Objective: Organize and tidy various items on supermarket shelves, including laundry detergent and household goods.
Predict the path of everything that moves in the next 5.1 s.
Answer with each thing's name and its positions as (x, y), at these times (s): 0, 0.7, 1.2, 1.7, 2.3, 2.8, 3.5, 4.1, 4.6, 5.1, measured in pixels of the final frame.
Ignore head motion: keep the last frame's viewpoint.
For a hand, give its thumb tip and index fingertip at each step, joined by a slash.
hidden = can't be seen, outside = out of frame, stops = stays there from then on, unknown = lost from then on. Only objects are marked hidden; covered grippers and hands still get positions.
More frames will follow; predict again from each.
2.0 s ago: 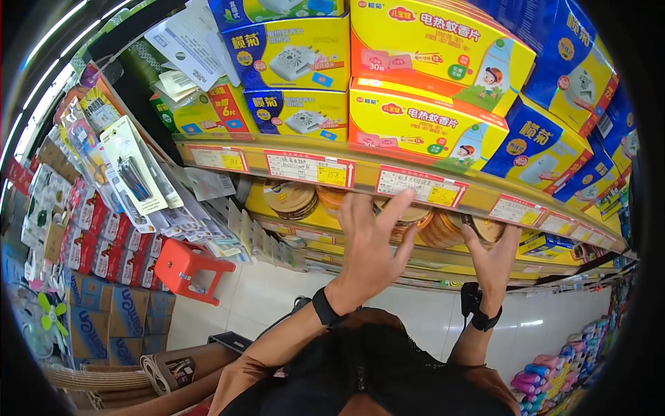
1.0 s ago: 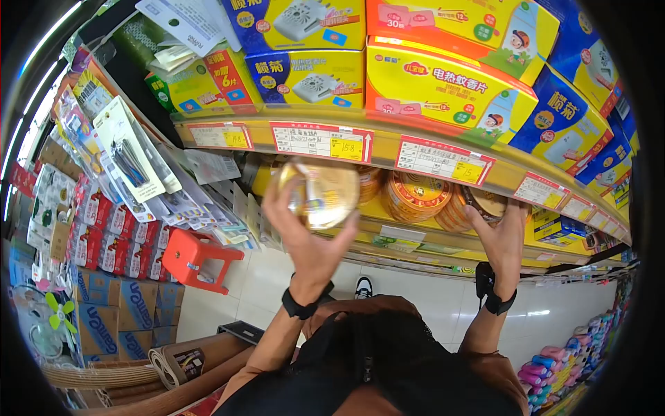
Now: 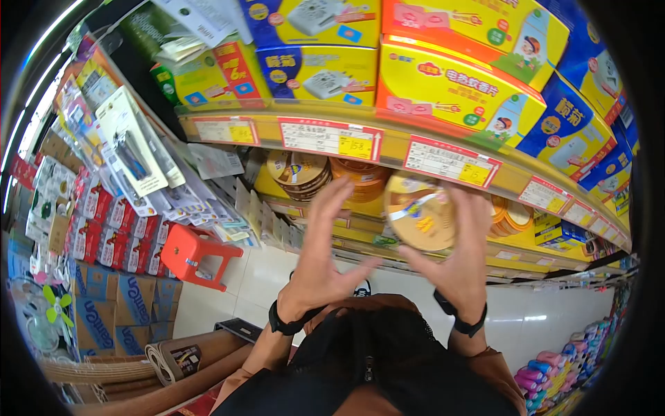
round gold-lidded tin: (421, 211) (308, 169) (298, 159) (305, 153) (305, 153) (305, 153) (305, 153) (305, 153) hidden hidden
red plastic stool: (194, 256) (194, 256) (194, 256) (194, 256) (194, 256) (192, 251) (201, 260) (276, 304) (338, 324) (412, 334)
left hand: (371, 248)/(353, 191) (328, 182)/(285, 158) (321, 190)/(272, 163) (298, 296)/(294, 299) (233, 277)/(236, 278) (196, 254)/(208, 255) (195, 257)/(212, 270) (271, 311)/(282, 316) (333, 333)/(335, 329) (421, 342)/(413, 348)
right hand: (409, 244)/(453, 181) (413, 222)/(440, 176) (416, 216)/(432, 173) (320, 299)/(320, 292) (227, 298)/(226, 293) (219, 292)/(218, 291) (262, 309)/(260, 300) (378, 345)/(367, 336) (458, 371)/(449, 363) (504, 347)/(495, 345)

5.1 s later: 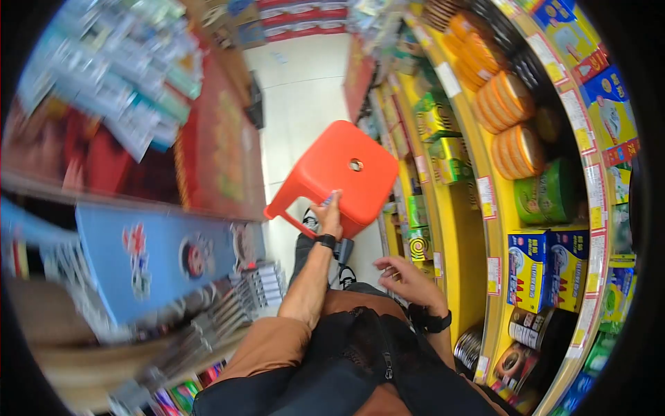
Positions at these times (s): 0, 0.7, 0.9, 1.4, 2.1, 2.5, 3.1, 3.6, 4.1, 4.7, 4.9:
red plastic stool: (341, 177) (333, 247) (336, 231) (315, 218) (306, 233) (346, 214) stops
left hand: (337, 188)/(322, 192) (324, 265)/(313, 268) (325, 247)/(316, 248) (300, 235)/(296, 232) (309, 234)/(302, 236) (399, 147)/(397, 147) (388, 184)/(388, 182) (394, 178)/(395, 178) (401, 192)/(403, 192) (418, 154)/(424, 150) (426, 144)/(433, 139)
right hand: (383, 277)/(379, 263) (366, 339)/(363, 331) (372, 342)/(370, 334) (382, 334)/(381, 327) (405, 304)/(404, 294) (419, 239)/(419, 229) (437, 184)/(449, 187) (424, 214)/(427, 211) (409, 223)/(421, 233) (405, 231)/(418, 243) (404, 232)/(417, 242)

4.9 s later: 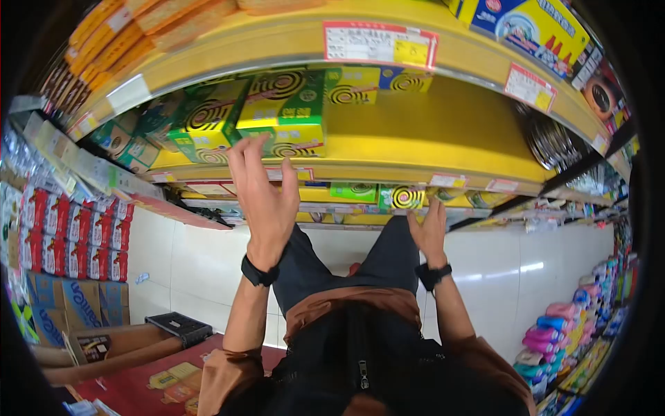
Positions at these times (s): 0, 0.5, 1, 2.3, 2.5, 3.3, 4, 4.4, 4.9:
green and yellow mosquito coil box: (401, 198) (394, 193) (384, 195) (279, 246) (271, 246) (350, 189) (343, 190) stops
bright green mosquito coil box: (353, 191) (353, 191) (353, 191) (352, 183) (362, 201) (382, 232) (294, 193) (291, 201) (306, 189)
left hand: (280, 160)/(272, 143) (362, 216)/(359, 205) (369, 198)/(358, 194) (268, 248)/(258, 225) (267, 244)/(251, 222) (337, 178)/(334, 166) (284, 190)/(274, 174) (281, 204)/(266, 186) (282, 206)/(270, 189)
right hand: (408, 208)/(427, 191) (395, 190)/(420, 185) (390, 193)/(405, 186) (357, 188)/(370, 183) (378, 210)/(379, 205) (400, 240)/(397, 232) (336, 198)/(344, 183) (354, 199)/(359, 180) (321, 190)/(327, 179)

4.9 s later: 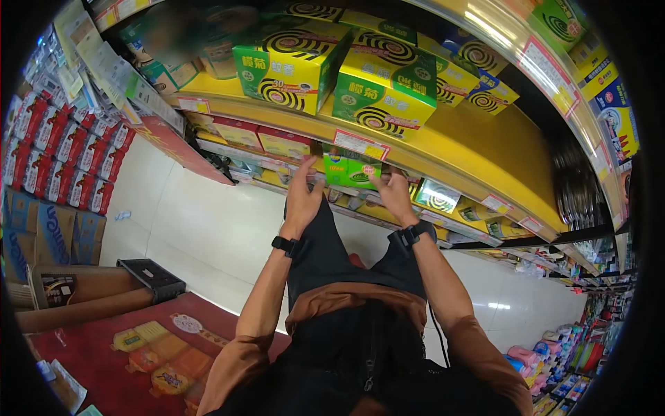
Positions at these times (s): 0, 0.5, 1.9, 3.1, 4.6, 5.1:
bright green mosquito coil box: (351, 170) (337, 161) stops
pink and yellow mosquito coil box: (284, 144) (291, 148) (345, 206) (429, 195) (287, 148) (288, 144)
pink and yellow mosquito coil box: (237, 132) (237, 132) (237, 132) (237, 132) (229, 149) (236, 217)
left hand: (322, 179)/(315, 156) (290, 152)/(270, 131) (327, 187)/(320, 169) (421, 196)/(415, 193) (292, 153)/(260, 137) (255, 212)/(248, 207)
right hand: (368, 175)/(373, 166) (354, 162)/(365, 157) (354, 212)/(357, 194) (437, 197)/(446, 200) (352, 160)/(368, 152) (357, 162)/(373, 154)

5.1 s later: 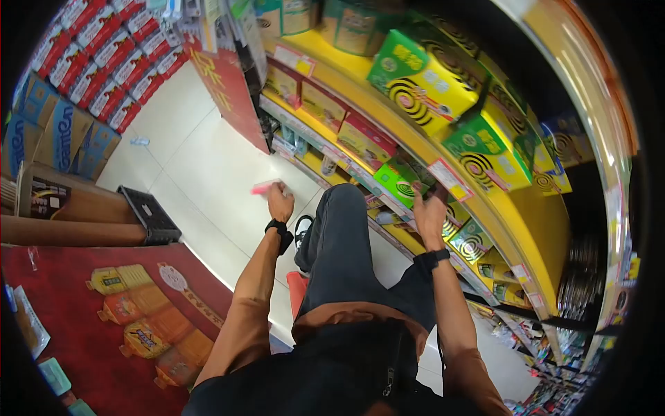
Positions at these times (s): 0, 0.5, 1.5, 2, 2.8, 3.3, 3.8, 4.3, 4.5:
pink and yellow mosquito coil box: (266, 188) (226, 182) (257, 162) (314, 125) (322, 112) (319, 107) stops
left hand: (288, 191)/(282, 183) (246, 192)/(230, 192) (251, 170)/(252, 164) (302, 130)/(302, 107) (310, 105)/(306, 85) (305, 112)/(296, 96) (403, 204)/(407, 180) (421, 212)/(423, 190) (418, 212)/(422, 190)
right hand: (418, 188)/(432, 185) (428, 239)/(435, 234) (397, 219)/(399, 214) (375, 206)/(386, 184) (404, 233)/(415, 216) (440, 236)/(453, 225) (447, 228)/(461, 224) (440, 217)/(445, 225) (440, 220)/(440, 225)

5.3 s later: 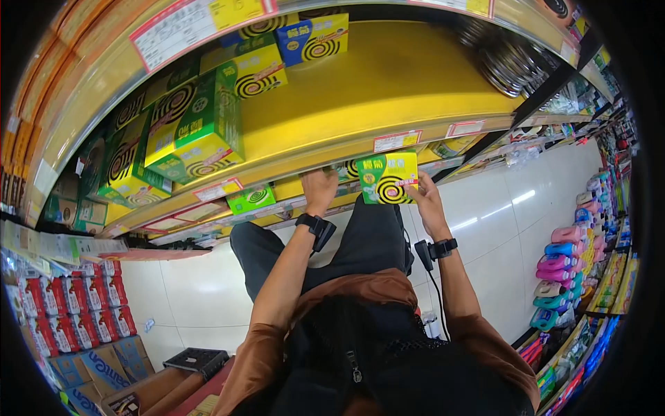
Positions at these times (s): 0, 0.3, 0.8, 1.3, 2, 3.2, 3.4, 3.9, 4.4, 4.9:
green and yellow mosquito coil box: (389, 178) (399, 191) (400, 192) (400, 209) (383, 220) (366, 165) (372, 166) (358, 181) (262, 214) (263, 218)
green and yellow mosquito coil box: hidden hidden hidden hidden (322, 185) (312, 180) (318, 179) (304, 182) stops
left hand: (343, 172)/(328, 157) (351, 167)/(328, 154) (360, 162)/(335, 157) (366, 158)/(330, 157) (312, 193)/(301, 180) (305, 181)/(288, 170) (311, 190)/(299, 174) (328, 190)/(321, 183) (255, 220)/(243, 208) (257, 225)/(242, 211)
right hand: (404, 184)/(404, 171) (415, 196)/(413, 185) (415, 198)/(415, 186) (416, 215)/(415, 199) (405, 219)/(402, 195) (375, 158)/(387, 153) (379, 159)/(394, 154) (374, 172)/(374, 168) (304, 179)/(326, 163) (311, 181)/(331, 171)

